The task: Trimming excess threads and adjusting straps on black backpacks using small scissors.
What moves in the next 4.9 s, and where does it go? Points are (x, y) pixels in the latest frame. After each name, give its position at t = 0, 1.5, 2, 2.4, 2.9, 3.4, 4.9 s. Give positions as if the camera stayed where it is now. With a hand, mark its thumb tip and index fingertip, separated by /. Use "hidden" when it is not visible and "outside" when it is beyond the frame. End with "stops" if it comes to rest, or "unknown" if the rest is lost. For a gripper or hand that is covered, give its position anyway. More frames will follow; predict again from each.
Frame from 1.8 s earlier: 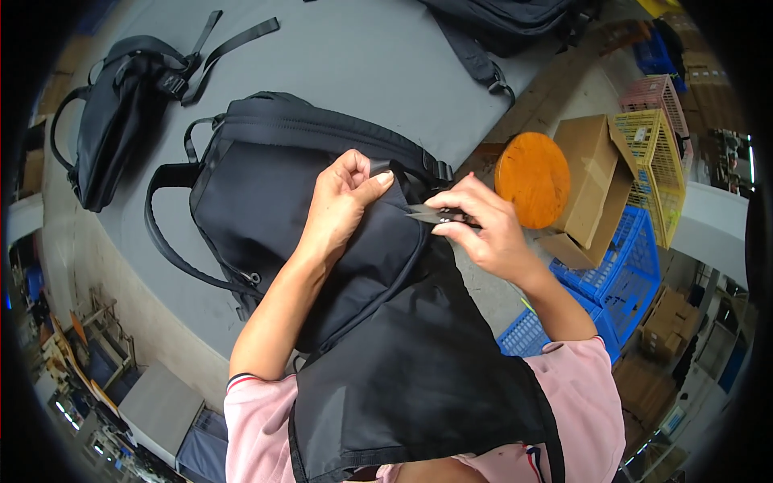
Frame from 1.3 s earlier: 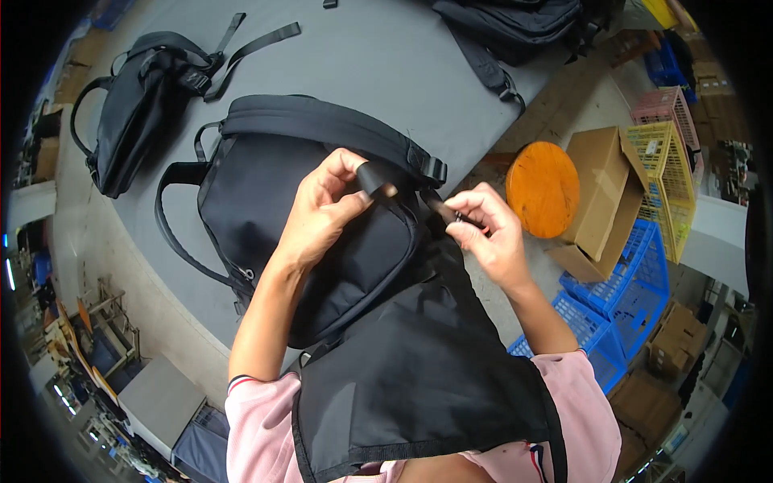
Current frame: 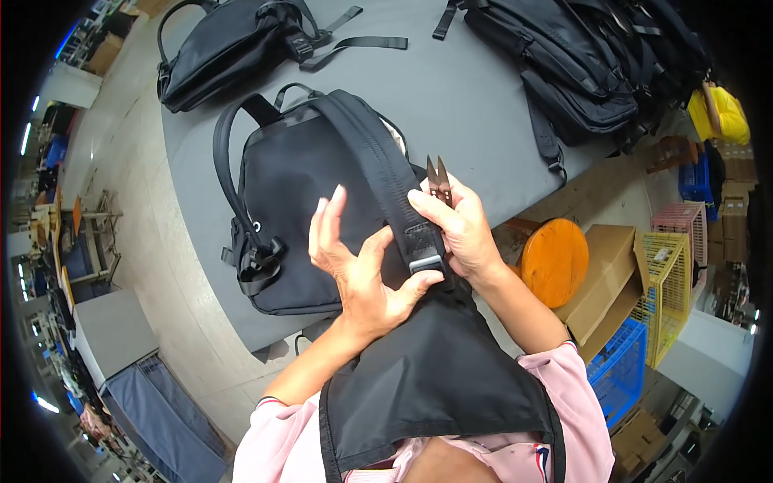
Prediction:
small thread scissors: (441, 185) (457, 234) (456, 235) (455, 243) (444, 217) (431, 233) (442, 223)
left hand: (442, 264)/(390, 229) (434, 256)/(416, 235) (435, 261)/(409, 244) (414, 251)/(402, 239) (408, 264)/(433, 273) (421, 285)/(425, 257) (415, 252)/(401, 222)
right hand: (411, 192)/(421, 196) (456, 240)/(464, 224) (455, 242)/(462, 226) (451, 248)/(459, 227) (428, 219)/(413, 221) (410, 245)/(407, 230) (447, 230)/(447, 210)

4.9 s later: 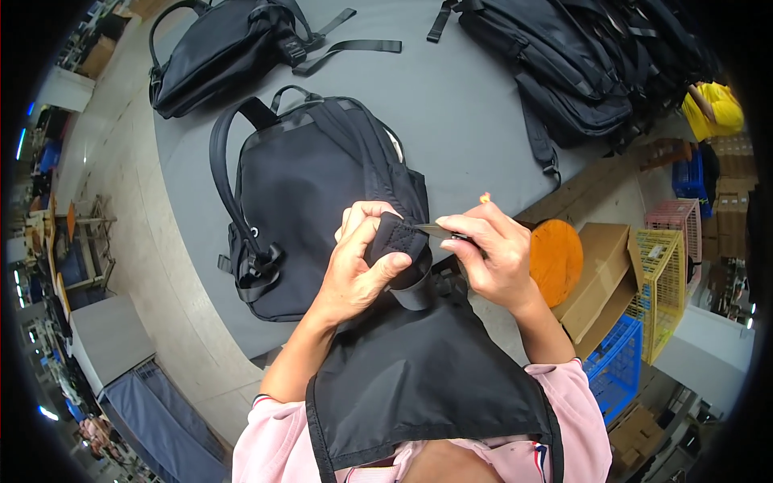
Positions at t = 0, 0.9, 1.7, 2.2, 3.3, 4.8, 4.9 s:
small thread scissors: (442, 232) (458, 219) (494, 227) (485, 222) (491, 185) (461, 221) (480, 214)
black backpack: (320, 208) (321, 208) (352, 211) (334, 198) (336, 201) (332, 206) (347, 204)
left hand: (416, 262)/(401, 230) (413, 254)/(388, 227) (351, 114)/(335, 114) (431, 208)/(439, 214) (440, 238)/(439, 213) (403, 200)/(410, 194) (362, 168)/(370, 152)
right hand: (447, 238)/(448, 220) (450, 227)/(452, 205) (469, 231)/(468, 224) (473, 228)/(486, 208) (460, 190)/(467, 179) (456, 225)/(465, 211) (473, 219)/(482, 206)

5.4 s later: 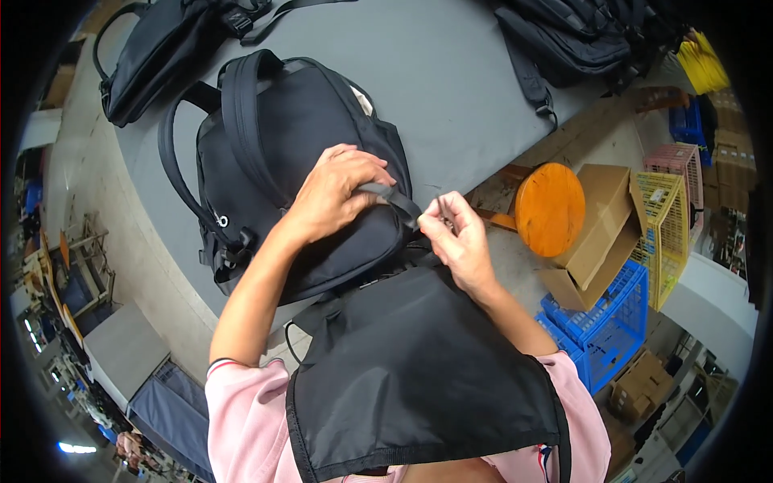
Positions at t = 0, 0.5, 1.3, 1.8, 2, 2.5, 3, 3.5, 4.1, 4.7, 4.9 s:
small thread scissors: (446, 217) (457, 204) (300, 119) (361, 69) (348, 50) (375, 18) (473, 29) hidden hidden (505, 71) (481, 85)
black backpack: (296, 181) (315, 182) (304, 180) (318, 182) (315, 163) (234, 113) (302, 106) outside outside outside outside
left hand: (374, 198)/(386, 184) (416, 153)/(407, 141) (275, 202)/(248, 180) (234, 189)/(209, 200) (228, 175)/(227, 174) (134, 210)/(125, 193) (188, 128)/(177, 110) unknown
right hand: (419, 220)/(428, 215) (426, 214)/(429, 198) (283, 149)/(302, 122) (333, 80)/(352, 71) (319, 60)/(330, 75) (272, 38)/outside (424, 22)/(422, 14) unknown

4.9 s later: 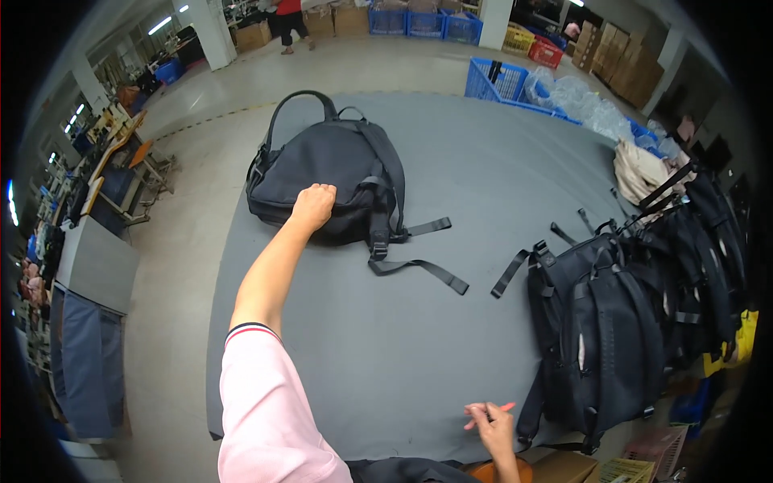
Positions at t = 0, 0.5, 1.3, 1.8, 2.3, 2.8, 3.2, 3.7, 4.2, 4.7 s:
small thread scissors: (489, 415) (523, 361) (458, 349) (435, 322) (437, 302) (429, 316) (429, 316) (442, 297) (430, 304) (423, 302)
black backpack: (316, 169) (369, 373) (378, 417) (380, 405) (384, 387) (388, 390) (388, 389) (395, 384) (402, 390) (398, 393)
left hand: (327, 199)/(326, 196) (413, 464)/(423, 421) (391, 331)/(404, 325) (405, 327)/(417, 327) (409, 308)/(413, 315) (410, 308)/(414, 315) (410, 310)/(414, 315) (418, 306)/(414, 303) (414, 317)/(407, 308) (411, 314)/(412, 313)
right hand: (475, 408)/(470, 409) (505, 349)/(496, 346) (442, 356)/(444, 352) (429, 322)/(434, 316) (429, 314)/(437, 304) (429, 323)/(434, 313) (433, 323)/(432, 310) (432, 303)/(439, 295) (425, 308)/(431, 303) (418, 305)/(423, 300)

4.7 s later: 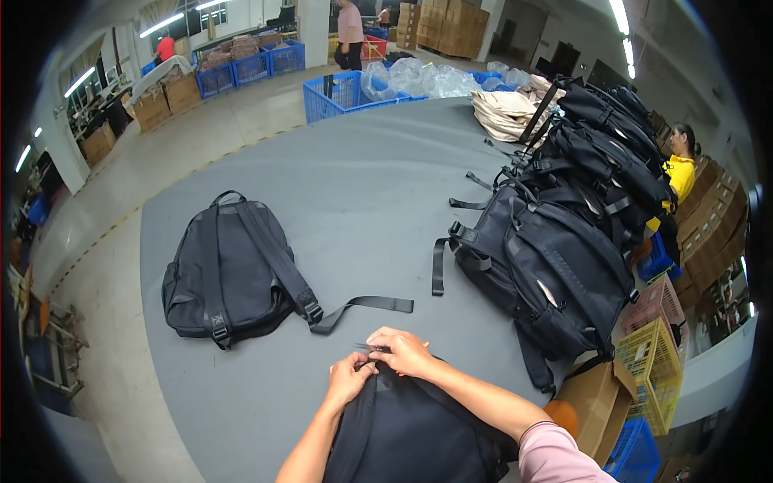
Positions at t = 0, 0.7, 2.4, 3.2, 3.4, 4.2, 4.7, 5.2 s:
small thread scissors: (376, 348) (391, 357) (382, 361) (433, 344) (430, 349) (422, 360) (420, 362) (415, 358)
left hand: (370, 364)/(370, 361) (371, 363)/(375, 360) (372, 366)/(367, 349) (397, 344)/(399, 342) (395, 344)/(399, 340) (399, 350)/(402, 345) (392, 351)/(393, 345) (386, 357)/(391, 348)
right hand: (373, 353)/(374, 345) (388, 362)/(388, 354) (392, 362)/(386, 354) (422, 352)/(417, 350) (424, 352)/(426, 346) (422, 366)/(429, 362) (421, 364)/(424, 358) (406, 362)/(405, 351)

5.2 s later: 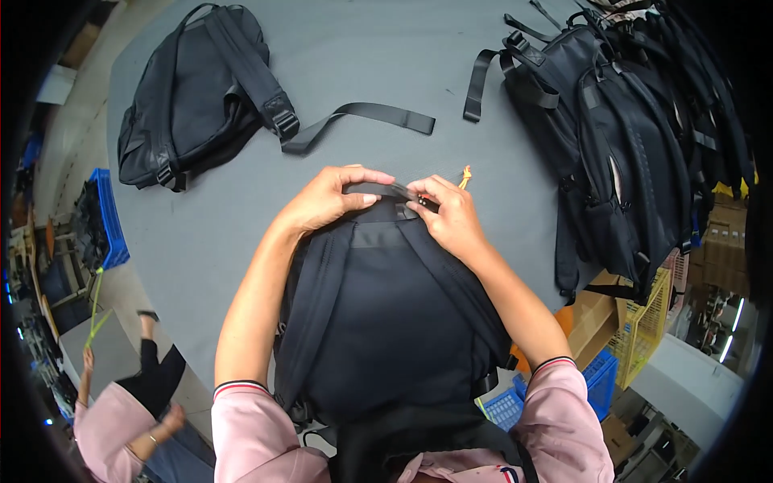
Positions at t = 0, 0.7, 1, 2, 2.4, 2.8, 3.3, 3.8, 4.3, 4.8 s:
small thread scissors: (422, 200) (422, 202) (424, 198) (444, 242) (470, 334) (475, 387) (465, 401) (460, 408) (468, 409) (440, 394)
black backpack: (389, 308) (384, 306) (386, 306) (392, 308) (386, 345) (385, 405) (390, 429) (394, 436) (396, 438) (394, 427)
left hand: (380, 194)/(390, 181) (399, 171)/(394, 169) (398, 172)/(391, 167) (384, 238)/(405, 218) (399, 286)/(433, 241) (431, 385)/(424, 323) (424, 400)/(435, 366) (422, 404)/(436, 386) (425, 411)/(443, 400) (422, 386)/(434, 366)
right hand: (409, 204)/(410, 189) (427, 212)/(425, 193) (425, 208)/(422, 192) (427, 248)/(450, 246) (445, 323)/(464, 319) (462, 380)/(474, 373) (468, 405)/(475, 400) (471, 408)/(474, 405) (478, 411)/(474, 403) (442, 388)/(447, 387)

